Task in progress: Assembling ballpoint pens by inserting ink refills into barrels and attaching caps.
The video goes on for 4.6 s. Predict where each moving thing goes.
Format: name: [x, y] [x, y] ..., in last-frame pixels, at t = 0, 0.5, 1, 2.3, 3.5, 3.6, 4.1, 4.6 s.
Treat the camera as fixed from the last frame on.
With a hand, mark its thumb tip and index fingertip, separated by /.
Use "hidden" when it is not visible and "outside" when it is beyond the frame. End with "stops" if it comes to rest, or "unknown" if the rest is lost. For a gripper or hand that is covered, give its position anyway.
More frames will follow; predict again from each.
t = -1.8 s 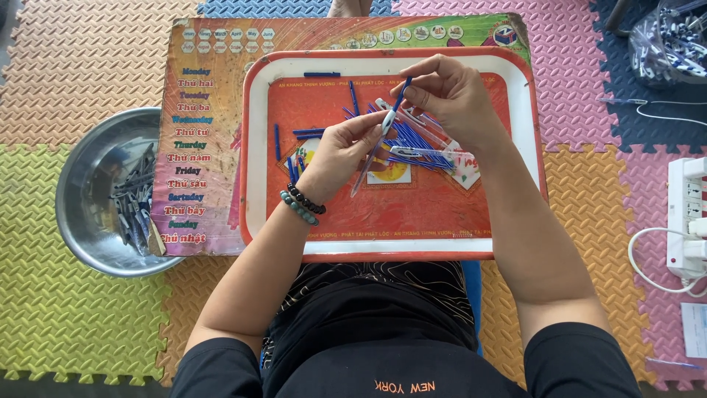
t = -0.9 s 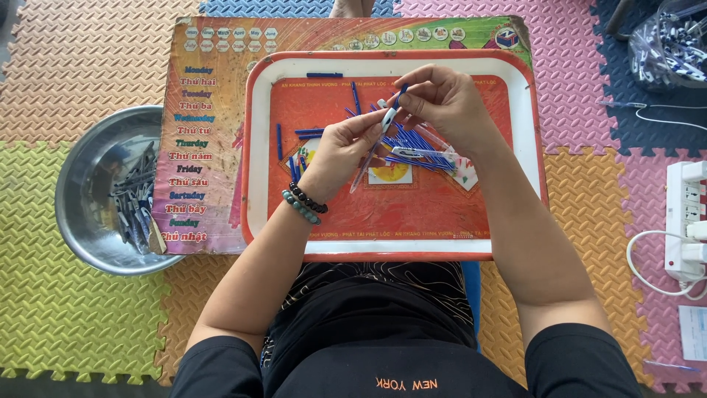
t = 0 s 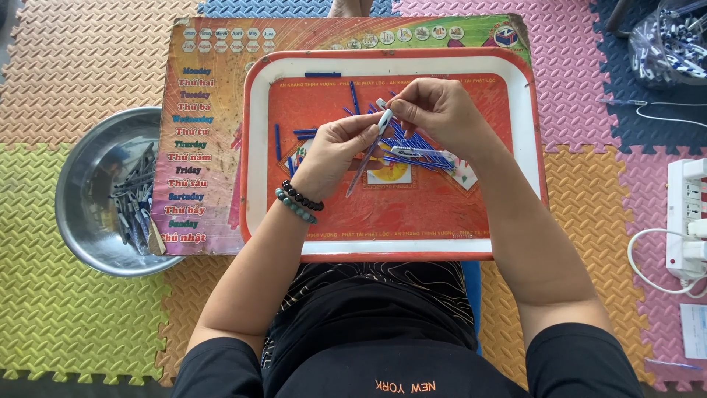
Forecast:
clear pen barrel with white clip: [370, 150] [365, 148] [148, 115] hidden hidden hidden hidden hidden
clear pen barrel with white clip: [422, 154] [422, 154] [422, 154] [388, 116] [368, 141] [362, 139] [352, 130] [364, 149]
left hand: [376, 131]/[384, 115] [370, 126]/[382, 108] [153, 118]/[142, 100] [394, 122]/[391, 109] [377, 132]/[386, 113] [372, 129]/[380, 109] [354, 113]/[354, 90] [375, 132]/[367, 95]
right hand: [393, 104]/[390, 111] [405, 92]/[395, 78] [428, 95]/[427, 92] [425, 78]/[428, 71] [392, 103]/[382, 96] [389, 106]/[385, 96] [396, 169]/[398, 166] [391, 167]/[392, 151]

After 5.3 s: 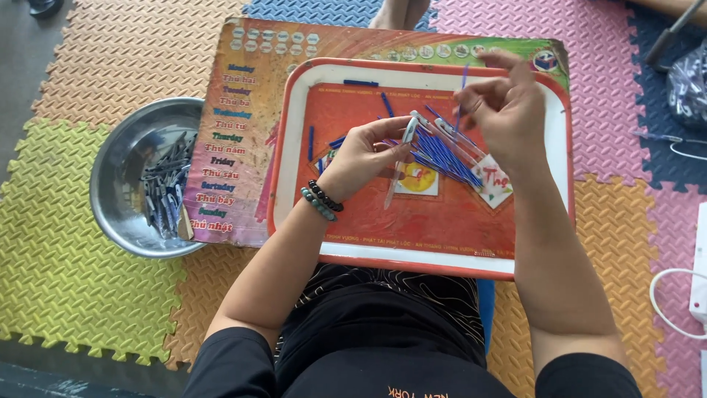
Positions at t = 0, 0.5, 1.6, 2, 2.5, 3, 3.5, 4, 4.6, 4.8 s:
clear pen barrel with white clip: [400, 161] [410, 169] [342, 98] [379, 121] [391, 144] [397, 146] [402, 144] [403, 148] [403, 140] [404, 139]
thin blue ink refill: [461, 99] [465, 91] [350, 118] hidden hidden hidden hidden hidden hidden hidden
short dark blue pen plunger: hidden hidden hidden hidden [420, 107] [426, 117] [439, 105] [439, 108] [442, 103] [444, 101]
left hand: [410, 149]/[417, 122] [421, 162]/[431, 133] [338, 84]/[319, 33] [384, 106]/[379, 68] [397, 138]/[402, 100] [399, 147]/[414, 116] [406, 148]/[417, 113] [408, 149]/[416, 118] [405, 143]/[409, 129] [406, 145]/[412, 124]
right hand: [459, 91]/[477, 61] [475, 76]/[498, 52] [352, 186]/[332, 181] [394, 145]/[379, 137] [431, 107]/[425, 101] [432, 112]/[427, 109] [437, 104]/[444, 83] [442, 100]/[446, 91] [449, 96]/[449, 86] [450, 94]/[452, 83]

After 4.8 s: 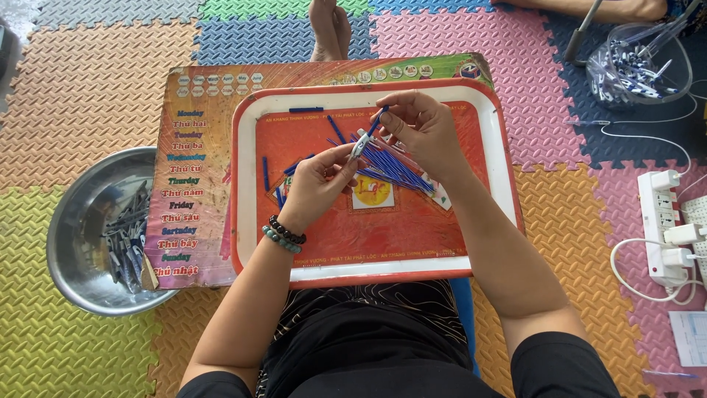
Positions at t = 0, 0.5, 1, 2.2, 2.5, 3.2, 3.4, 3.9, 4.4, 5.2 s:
right hand: [381, 115]/[381, 105] [387, 110]/[386, 101] [390, 107]/[387, 98] [382, 113]/[395, 119] [381, 112]/[395, 121] [384, 119]/[381, 108] [380, 122]/[380, 112] [377, 127]/[365, 124] [373, 122]/[369, 130] [379, 116]/[377, 124]

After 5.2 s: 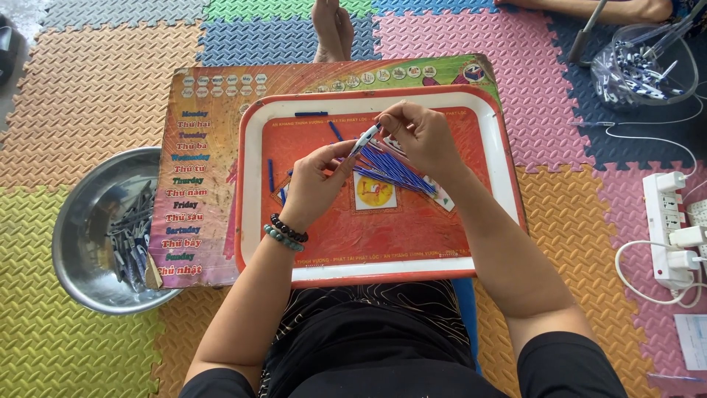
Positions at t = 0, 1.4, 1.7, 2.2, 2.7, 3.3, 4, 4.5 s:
clear pen barrel with white clip: hidden [408, 152] [408, 152] [405, 156] [380, 141] [371, 149] [372, 150] [364, 145]
left hand: [353, 160]/[355, 141] [230, 183]/[226, 170] [308, 179]/[310, 164] [350, 161]/[373, 138] [392, 152]/[385, 115] [371, 163]/[371, 124] [371, 166]/[374, 128] [366, 160]/[366, 121]
right hand: [382, 117]/[379, 125] [422, 120]/[422, 118] [416, 131]/[420, 126] [404, 151]/[403, 147] [375, 126]/[384, 120] [396, 100]/[400, 93] [393, 105]/[401, 102] [388, 108]/[387, 110]

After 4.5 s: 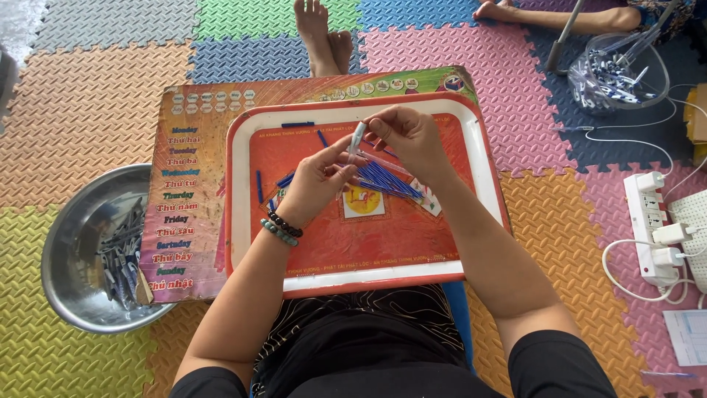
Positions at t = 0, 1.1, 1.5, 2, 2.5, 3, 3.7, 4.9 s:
clear pen barrel with white clip: [350, 155] [296, 133] [321, 141] [325, 142] [328, 142] [337, 166] [347, 175] [344, 175]
thin blue ink refill: [380, 150] [380, 150] [380, 150] [380, 150] [380, 150] [393, 126] [404, 102] hidden
left hand: [353, 169]/[351, 132] [298, 127]/[292, 108] [328, 142]/[323, 123] [333, 144]/[329, 125] [333, 145]/[330, 126] [344, 162]/[343, 133] [352, 170]/[355, 142] [350, 168]/[349, 136]
right hand: [371, 119]/[370, 121] [379, 141]/[381, 138] [377, 144]/[379, 141] [374, 155]/[381, 153] [380, 150]/[375, 137] [390, 113]/[390, 93] [424, 86]/[432, 75] [374, 119]/[373, 115]

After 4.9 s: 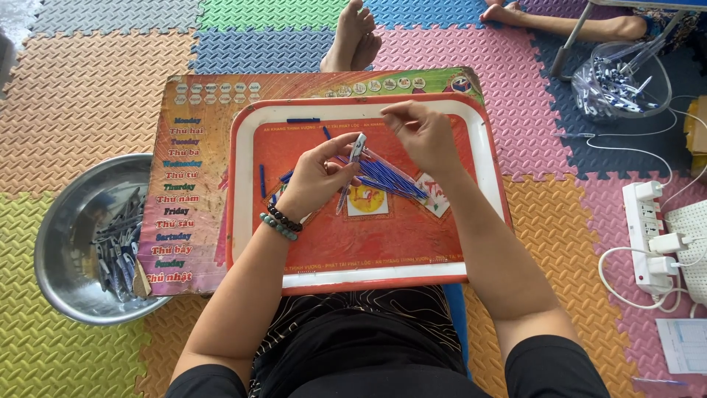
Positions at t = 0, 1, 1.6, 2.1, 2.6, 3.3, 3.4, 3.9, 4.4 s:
clear pen barrel with white clip: [349, 172] [337, 158] [331, 154] [265, 117] [272, 121] [333, 152] [334, 153] [346, 158] [347, 157]
thin blue ink refill: hidden [336, 175] [331, 172] [278, 133] [285, 138] [333, 170] [335, 171] hidden hidden
short dark blue pen plunger: hidden hidden hidden hidden hidden [369, 121] [369, 114] [368, 124] [378, 134]
left hand: [355, 166]/[355, 133] [342, 150]/[337, 118] [332, 141]/[324, 112] [258, 106]/[233, 80] [266, 109]/[240, 83] [338, 140]/[330, 113] [341, 141]/[332, 113] [354, 154]/[350, 123] [352, 162]/[359, 137]
right hand: [382, 118]/[381, 113] [379, 156]/[378, 152] [423, 119]/[420, 115] [301, 198]/[288, 186] [288, 212]/[283, 201] [372, 131]/[368, 121] [374, 125]/[370, 111] [377, 120]/[381, 120] [383, 120]/[388, 127]

